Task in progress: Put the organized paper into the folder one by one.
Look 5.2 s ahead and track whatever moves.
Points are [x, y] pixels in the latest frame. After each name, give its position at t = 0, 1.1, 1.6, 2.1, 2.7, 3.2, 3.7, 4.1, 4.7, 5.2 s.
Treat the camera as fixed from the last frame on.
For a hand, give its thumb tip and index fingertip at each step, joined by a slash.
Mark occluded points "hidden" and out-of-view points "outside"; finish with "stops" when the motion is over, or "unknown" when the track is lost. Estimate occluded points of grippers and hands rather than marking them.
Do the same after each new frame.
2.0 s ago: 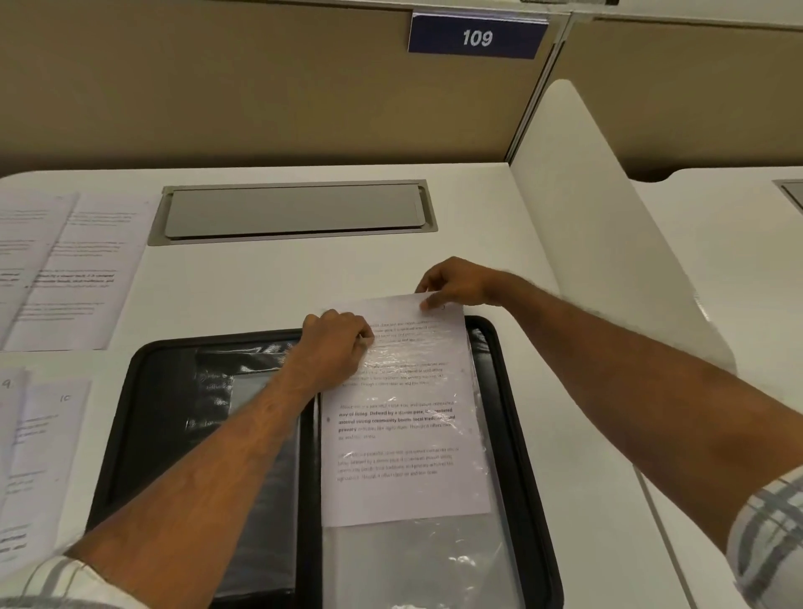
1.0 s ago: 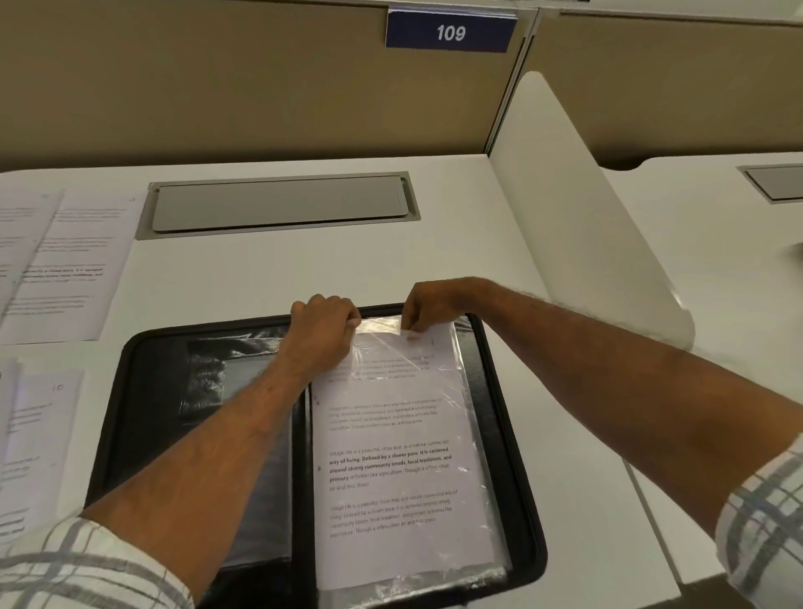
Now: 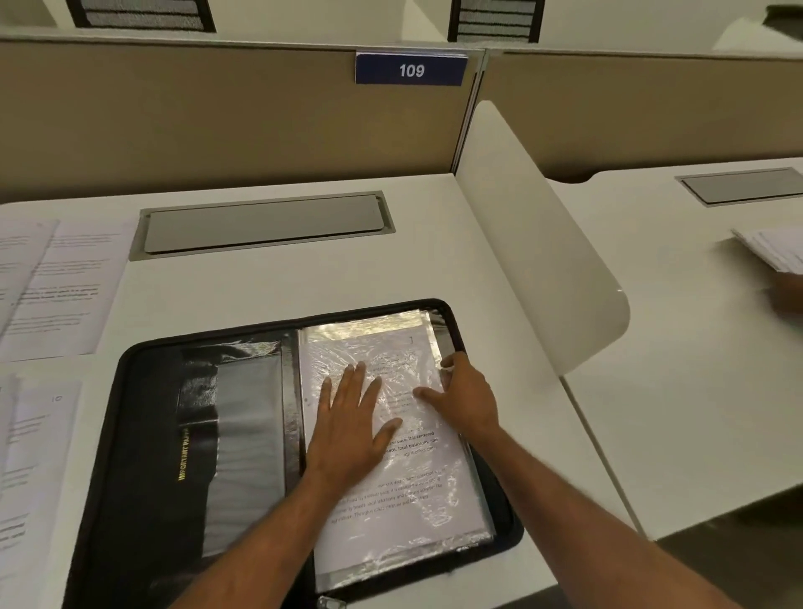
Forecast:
printed paper sheet 1: [386, 442] [382, 438] [280, 443] [232, 459] [282, 386] stops
clear plastic sleeve 1: [388, 439] [385, 434] [284, 445] [237, 460] [281, 381] stops
left hand: [398, 415]/[377, 374] [386, 392]/[395, 396] [216, 399]/[234, 413] [130, 461]/[130, 440] [207, 516]/[191, 459] [171, 508]/[139, 446] [8, 479]/outside outside outside outside
right hand: [414, 389]/[440, 369] [415, 410]/[405, 386] [316, 443]/[325, 400] [232, 489]/[256, 424] [217, 515]/[246, 439] [217, 493]/[239, 417] [104, 456]/[137, 386] outside/[1, 356] outside outside

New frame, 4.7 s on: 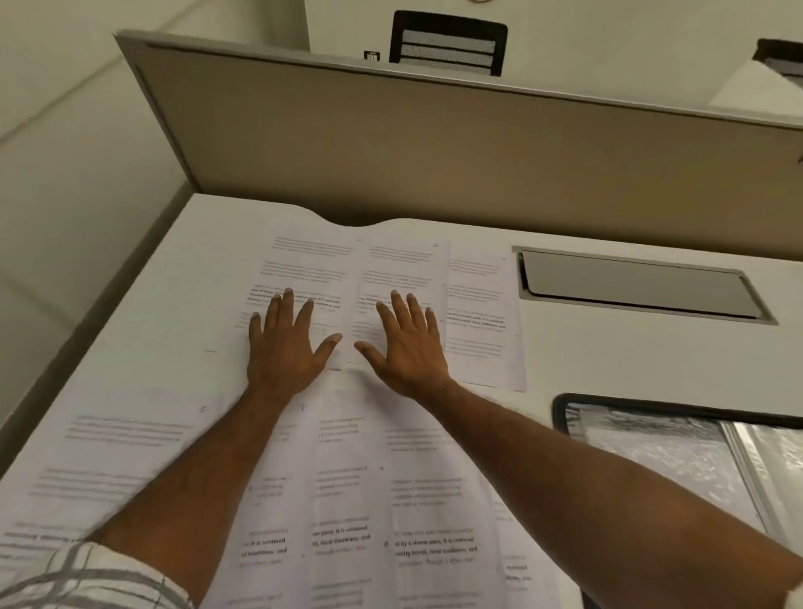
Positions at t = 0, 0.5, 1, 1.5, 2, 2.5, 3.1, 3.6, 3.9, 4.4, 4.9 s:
printed paper sheet 2: [299, 295] [299, 295] [304, 289] [326, 287] [437, 356] [602, 458] [751, 540] outside outside outside outside
left hand: [336, 333]/[305, 298] [292, 318]/[266, 287] [290, 318]/[266, 289] [295, 309]/[269, 283] [380, 356]/[381, 345] [557, 478]/[560, 463] [737, 574]/[739, 558] [783, 567]/[785, 550] outside [798, 521]/[788, 480] outside/[771, 443]
right hand: [358, 338]/[380, 297] [319, 313]/[343, 281] [329, 290]/[365, 264] [365, 299]/[370, 289] [498, 382]/[500, 371] [696, 501]/[689, 480] outside outside outside outside outside

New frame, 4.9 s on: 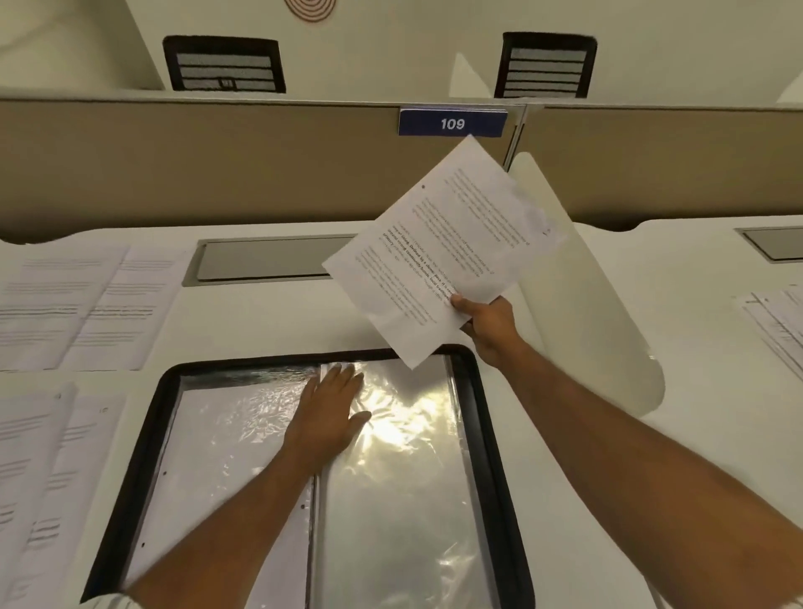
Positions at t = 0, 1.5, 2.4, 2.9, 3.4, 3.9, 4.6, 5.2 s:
printed paper sheet 2: [442, 251] [394, 298] [400, 310] [396, 309] [386, 314] [383, 307] [383, 317] [377, 321]
clear plastic sleeve 2: [395, 483] [396, 465] [399, 474] stops
left hand: [368, 410]/[359, 375] [358, 352]/[352, 337] [330, 349]/[328, 327] [335, 361]/[328, 332] [333, 370]/[332, 370] [345, 368]/[344, 371] [384, 371]/[380, 378] [433, 349]/[432, 358]
right hand: [451, 299]/[460, 281] [423, 326]/[421, 312] [427, 338]/[426, 321] [431, 335]/[428, 319] [420, 332]/[416, 316] [421, 328]/[418, 311] [411, 329]/[410, 313] [410, 323]/[410, 315]

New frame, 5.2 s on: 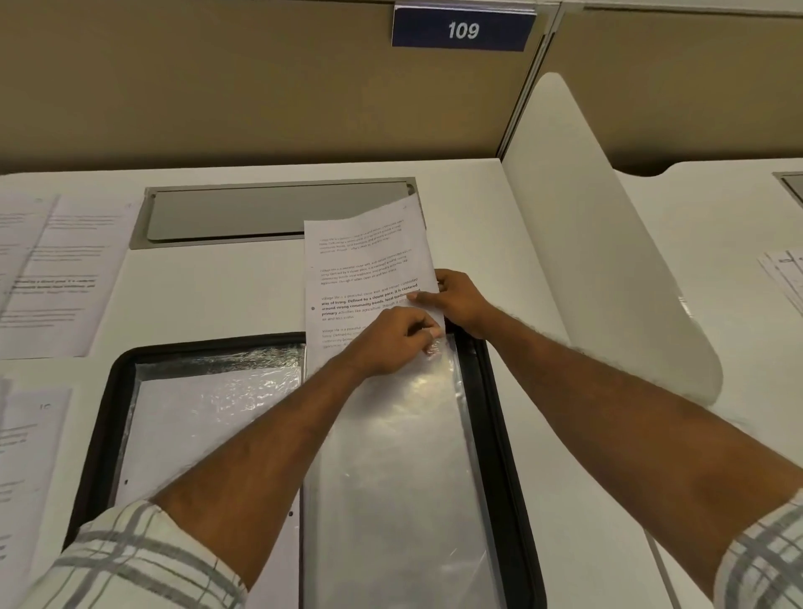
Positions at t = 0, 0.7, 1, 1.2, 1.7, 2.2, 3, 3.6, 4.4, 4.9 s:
printed paper sheet 2: [370, 295] [370, 307] [373, 317] [374, 318] [378, 345] [384, 396] [388, 442] [396, 479] [384, 480] [357, 483]
clear plastic sleeve 2: [393, 475] [393, 474] [394, 469] [392, 467] [395, 467] [393, 466] [392, 466] [396, 469] [385, 472] [360, 475]
left hand: [438, 330]/[437, 341] [388, 338]/[390, 342] [390, 337]/[389, 342] [389, 336]/[389, 340] [391, 337]/[393, 340] [393, 336]/[394, 339] [390, 331]/[391, 336] [390, 335]/[389, 324] [400, 461]/[395, 455] [318, 460]/[319, 480]
right hand: [409, 296]/[409, 284] [417, 299]/[425, 299] [425, 315]/[425, 313] [416, 293]/[418, 291] [411, 282]/[414, 282] [416, 303]/[420, 302] [418, 322]/[413, 320] [437, 317]/[425, 321] [452, 440]/[453, 419] [388, 491]/[383, 476]

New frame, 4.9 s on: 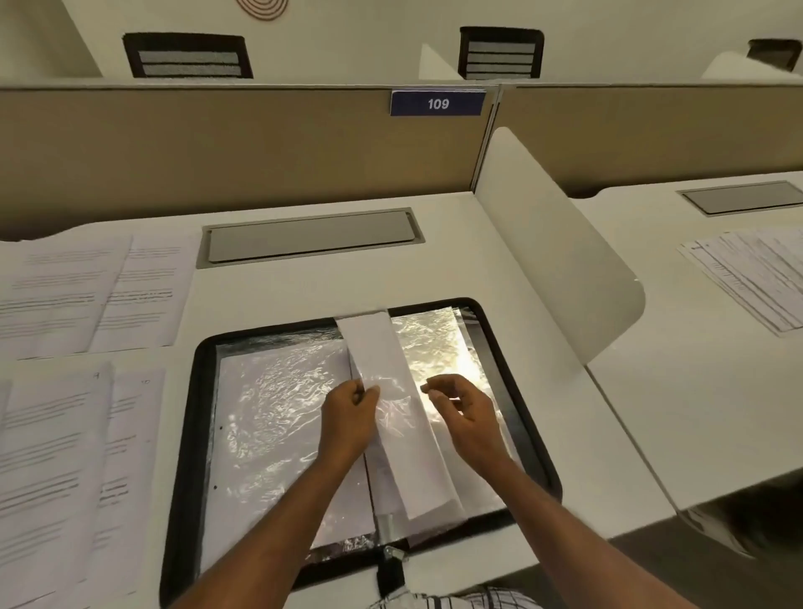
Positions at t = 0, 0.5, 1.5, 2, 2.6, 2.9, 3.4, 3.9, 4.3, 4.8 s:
printed paper sheet 2: [399, 421] [295, 437] [303, 414] stops
printed paper sheet 3: [60, 299] [60, 299] [60, 299] [60, 299] [60, 299] [60, 299] [90, 304] [119, 283] [182, 305] [288, 353]
clear plastic sleeve 2: [399, 421] [296, 439] [303, 414] stops
left hand: [374, 387]/[376, 403] [243, 420]/[222, 400] [249, 478]/[222, 441] [125, 446]/[127, 405] [14, 362]/outside [24, 355]/[26, 331] [21, 362]/[36, 349] outside [29, 346]/[26, 340] [193, 389]/[204, 379]
right hand: [432, 391]/[426, 385] [327, 454]/[339, 400] [305, 469]/[320, 406] [191, 430]/[229, 376] [48, 352]/[92, 313] [37, 341]/[85, 313] [59, 323]/[100, 302] [103, 321]/[116, 309] [174, 356]/[178, 344] [315, 416]/[320, 402]

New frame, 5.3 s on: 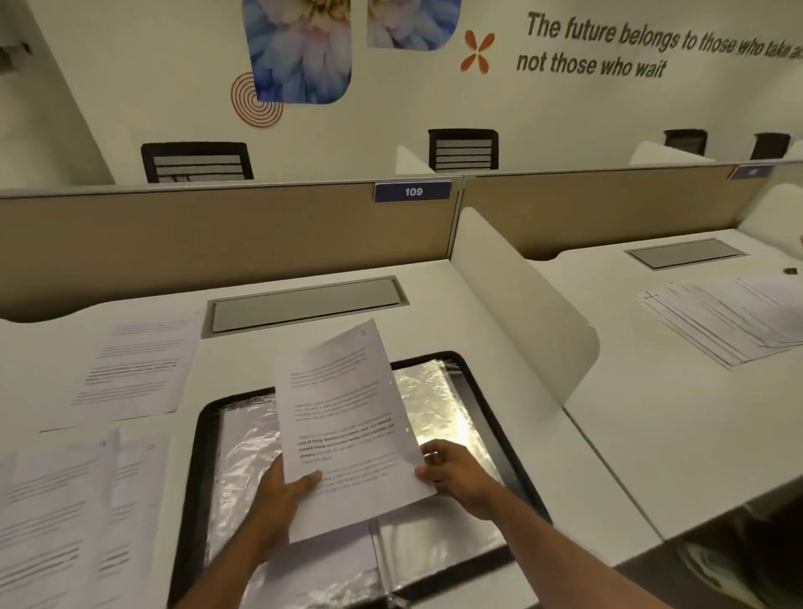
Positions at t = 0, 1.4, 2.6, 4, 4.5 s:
printed paper sheet 3: [348, 429] [427, 312] [369, 303] [389, 347] [380, 351]
clear plastic sleeve 3: [445, 458] [445, 458] [424, 451] stops
left hand: [322, 477]/[315, 452] [379, 411]/[367, 386] [384, 391]/[379, 380] [350, 376]/[359, 359] [367, 370]/[365, 370]
right hand: [418, 475]/[416, 461] [447, 341]/[445, 328] [390, 339]/[390, 329] [428, 358]/[413, 350] [414, 353]/[411, 345]

